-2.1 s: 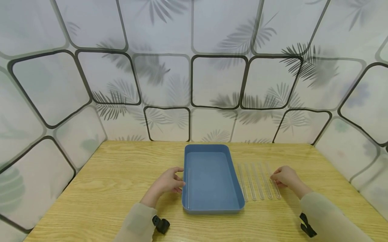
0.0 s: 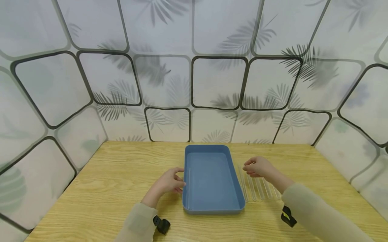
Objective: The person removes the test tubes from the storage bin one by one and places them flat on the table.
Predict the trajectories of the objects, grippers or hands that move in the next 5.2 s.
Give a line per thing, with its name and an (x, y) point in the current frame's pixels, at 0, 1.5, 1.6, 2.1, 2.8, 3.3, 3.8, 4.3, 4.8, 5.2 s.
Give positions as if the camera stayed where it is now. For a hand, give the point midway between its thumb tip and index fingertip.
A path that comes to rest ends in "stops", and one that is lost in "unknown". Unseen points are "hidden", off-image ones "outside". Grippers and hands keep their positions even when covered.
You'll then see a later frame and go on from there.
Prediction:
right hand: (244, 167) (216, 181) (215, 182) (205, 187) (193, 190) (189, 190) (189, 190) (189, 188) (186, 188) (186, 187)

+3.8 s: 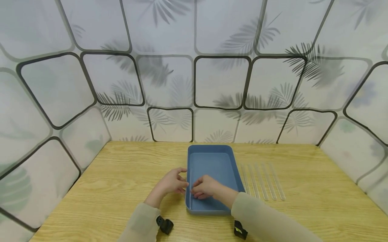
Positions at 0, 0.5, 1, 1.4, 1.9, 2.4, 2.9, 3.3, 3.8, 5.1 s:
clear test tube: (192, 189) (192, 189) (190, 186) (190, 186) (191, 184) (194, 184) (203, 181) (214, 179) (228, 178) (255, 178)
right hand: (191, 190) (191, 188) (189, 188) (188, 187) (190, 184) (193, 183) (202, 179) (213, 176) (227, 175) (254, 176)

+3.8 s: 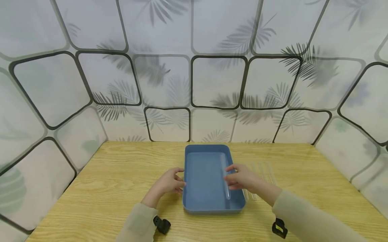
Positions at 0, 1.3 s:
clear test tube: (225, 177) (251, 177)
right hand: (224, 174) (250, 175)

